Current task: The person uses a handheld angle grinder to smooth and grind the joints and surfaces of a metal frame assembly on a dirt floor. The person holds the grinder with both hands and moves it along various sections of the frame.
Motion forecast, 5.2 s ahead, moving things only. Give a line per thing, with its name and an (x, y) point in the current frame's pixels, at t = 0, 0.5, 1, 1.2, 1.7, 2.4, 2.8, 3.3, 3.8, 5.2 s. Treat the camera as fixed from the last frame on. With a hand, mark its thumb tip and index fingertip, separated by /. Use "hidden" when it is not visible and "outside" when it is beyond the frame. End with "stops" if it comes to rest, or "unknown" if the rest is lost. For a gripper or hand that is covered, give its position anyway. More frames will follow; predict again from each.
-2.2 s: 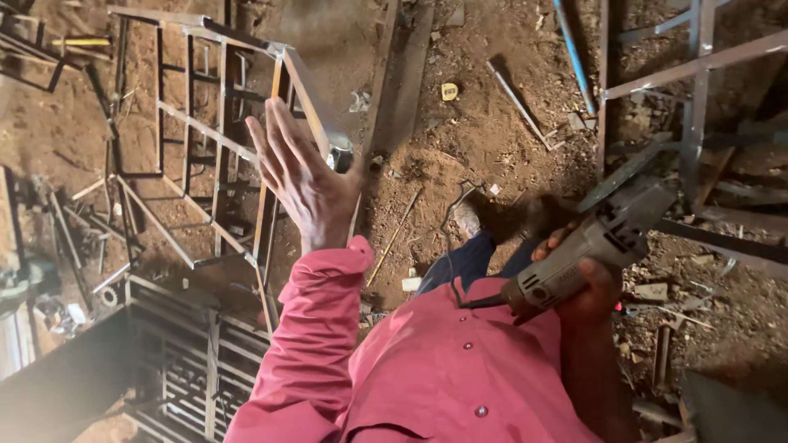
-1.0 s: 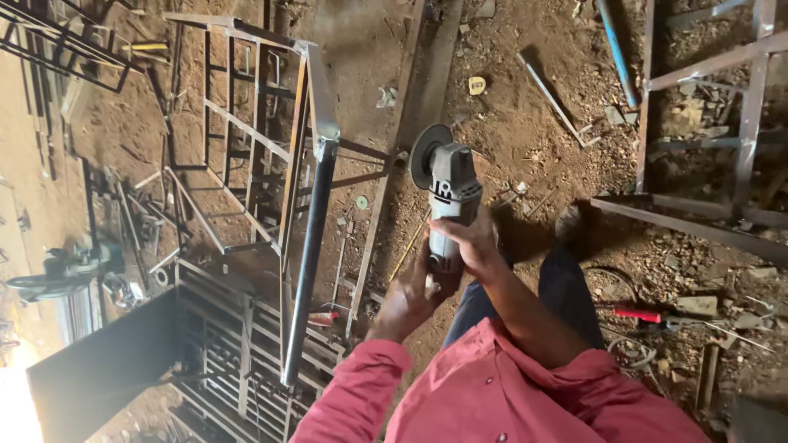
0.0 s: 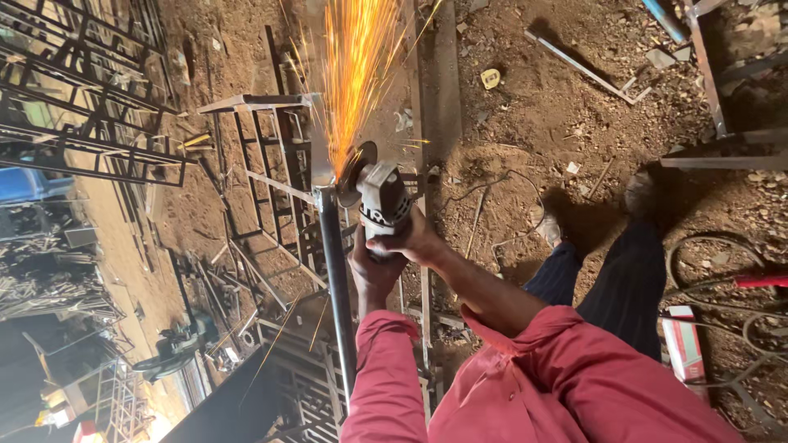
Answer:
grey angle grinder: (383, 207) (374, 212) (374, 214) (369, 216) (368, 220) (372, 219) (390, 216) (384, 211) (399, 204) (413, 193)
left hand: (403, 242)/(373, 217) (391, 233)/(365, 213) (392, 239)/(367, 219) (390, 236)/(364, 217) (388, 235)/(362, 216) (397, 235)/(372, 216) (407, 237)/(381, 222) (406, 232)/(378, 217) (425, 232)/(399, 226) (471, 216)/(424, 222)
right hand: (372, 247)/(372, 209) (356, 249)/(361, 216) (356, 251)/(363, 213) (351, 253)/(360, 211) (351, 251)/(358, 211) (355, 253)/(364, 209) (376, 253)/(384, 211) (373, 252)/(388, 204) (390, 249)/(392, 208) (413, 230)/(407, 203)

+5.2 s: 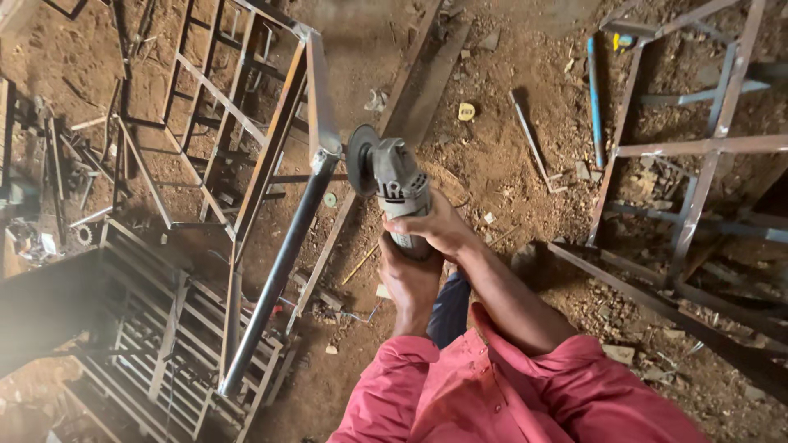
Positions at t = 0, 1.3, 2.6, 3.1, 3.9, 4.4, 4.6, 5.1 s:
grey angle grinder: (403, 196) (398, 198) (392, 216) (404, 217) (413, 198) (420, 200) (398, 212) (417, 213)
left hand: (439, 237)/(398, 223) (421, 248)/(386, 227) (434, 277)/(395, 248) (442, 271)/(401, 253) (471, 244)/(421, 234) (457, 251)/(410, 233) (434, 264)/(382, 242) (457, 265)/(403, 244)
right hand: (392, 229)/(392, 201) (383, 225)/(385, 206) (376, 256)/(386, 226) (393, 251)/(397, 226) (407, 234)/(404, 212) (415, 227)/(411, 213) (396, 241)/(390, 228) (409, 247)/(401, 230)

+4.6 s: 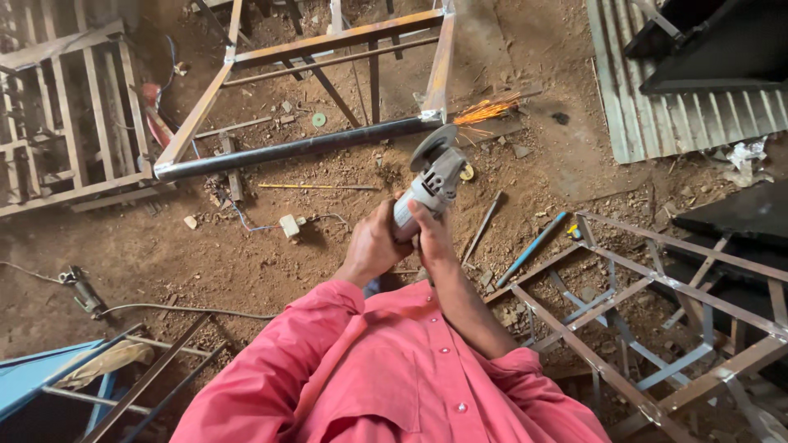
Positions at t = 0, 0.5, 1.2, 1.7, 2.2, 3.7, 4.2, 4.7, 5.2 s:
grey angle grinder: (428, 191) (435, 203) (524, 243) (535, 255) (549, 260) (421, 195) (421, 197) (420, 194) (427, 202)
left hand: (412, 241)/(398, 196) (423, 255)/(406, 211) (445, 176)/(426, 128) (459, 190)/(438, 137) (432, 118)/(441, 99) (421, 256)/(397, 217) (425, 256)/(391, 217) (418, 254)/(391, 214) (407, 257)/(396, 213)
right hand: (413, 205)/(410, 194) (415, 217)/(414, 201) (511, 245)/(518, 229) (526, 254)/(528, 242) (536, 260)/(543, 246) (420, 208)/(407, 194) (421, 207)/(405, 192) (419, 209)/(403, 192) (420, 215)/(416, 194)

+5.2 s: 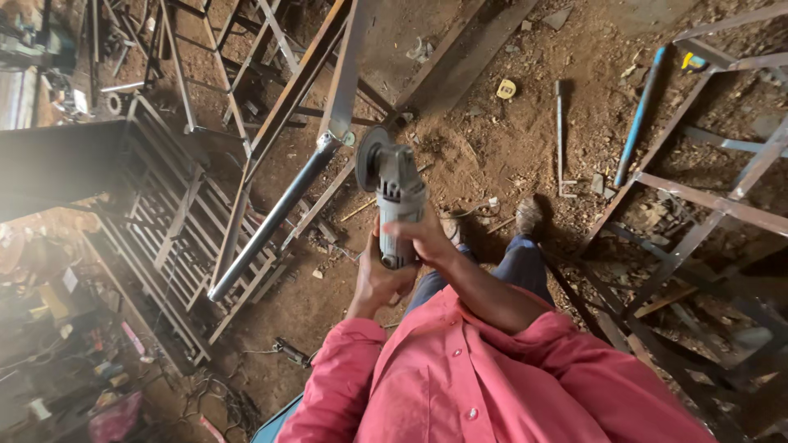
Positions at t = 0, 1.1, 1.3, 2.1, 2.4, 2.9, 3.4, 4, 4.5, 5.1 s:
grey angle grinder: (399, 203) (412, 190) (408, 185) (407, 178) (449, 162) (453, 101) outside outside outside outside
left hand: (413, 263)/(387, 225) (438, 256)/(411, 211) (458, 245)/(440, 207) (457, 253)/(437, 206) (468, 261)/(444, 194) (465, 209)/(471, 157) outside outside outside outside
right hand: (386, 228)/(378, 207) (390, 224)/(397, 188) (395, 225)/(397, 185) (393, 225)/(400, 191) (421, 197)/(433, 167) (424, 128)/(439, 100) outside outside outside outside

